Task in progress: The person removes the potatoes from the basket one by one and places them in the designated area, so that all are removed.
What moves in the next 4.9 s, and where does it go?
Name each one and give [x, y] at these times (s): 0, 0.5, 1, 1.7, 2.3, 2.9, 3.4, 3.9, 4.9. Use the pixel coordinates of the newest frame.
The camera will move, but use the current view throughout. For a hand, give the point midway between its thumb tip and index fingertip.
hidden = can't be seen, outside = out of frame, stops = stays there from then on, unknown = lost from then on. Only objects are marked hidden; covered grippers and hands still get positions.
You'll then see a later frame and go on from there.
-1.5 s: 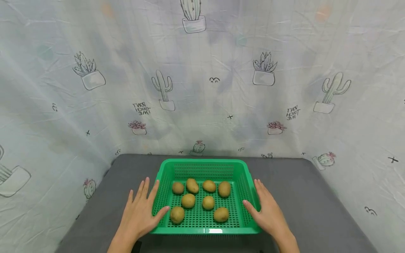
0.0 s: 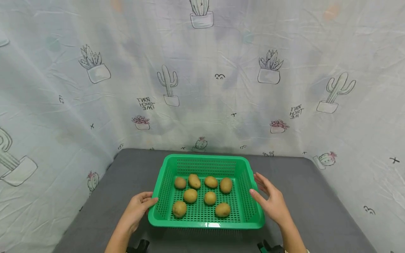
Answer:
right hand: [252, 182] [250, 174] [241, 164] [229, 157] [223, 161] [223, 169] [222, 172] [222, 174] [222, 181]

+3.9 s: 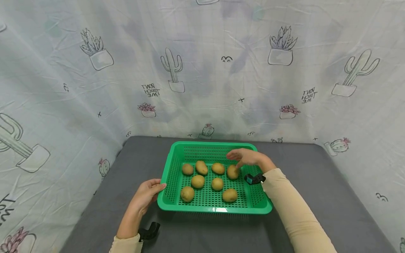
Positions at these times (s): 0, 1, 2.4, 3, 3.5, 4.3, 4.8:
right hand: [229, 162] [229, 169] [228, 173] [228, 174] [228, 171] [227, 165] [227, 165]

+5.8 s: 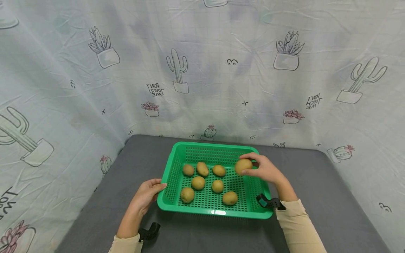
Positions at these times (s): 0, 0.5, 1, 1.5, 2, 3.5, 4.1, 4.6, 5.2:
large oval potato: [244, 167] [254, 165] [267, 163] [275, 166] [279, 170] [279, 180] stops
right hand: [240, 166] [252, 162] [266, 161] [275, 165] [278, 168] [278, 178] stops

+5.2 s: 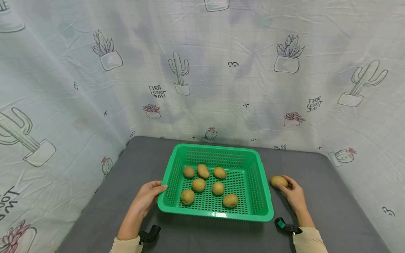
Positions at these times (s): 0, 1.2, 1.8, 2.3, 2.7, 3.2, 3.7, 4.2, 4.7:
right hand: [280, 180] [281, 180] [283, 180] [286, 181] [289, 184] [292, 186] [292, 184] [288, 180] [279, 173]

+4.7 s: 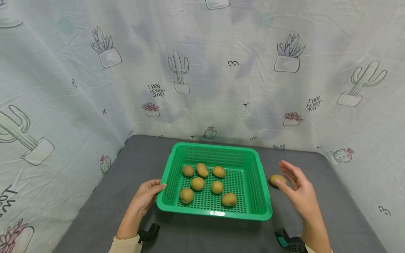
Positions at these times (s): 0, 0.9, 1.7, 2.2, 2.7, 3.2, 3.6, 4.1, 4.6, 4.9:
right hand: [278, 173] [249, 157] [229, 149] [221, 144] [219, 148] [218, 152] [217, 155] [214, 163] [215, 167] [215, 168]

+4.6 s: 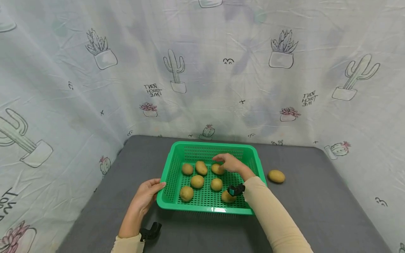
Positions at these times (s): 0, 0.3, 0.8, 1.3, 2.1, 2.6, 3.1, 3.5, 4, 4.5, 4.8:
small yellow potato: [218, 169] [218, 169] [217, 169] [217, 168] [217, 167] [215, 163] [215, 159] [217, 154] [222, 149] [232, 143] [237, 142]
right hand: [213, 164] [214, 166] [214, 168] [214, 169] [213, 167] [212, 163] [212, 158] [213, 154] [219, 148] [229, 143] [235, 141]

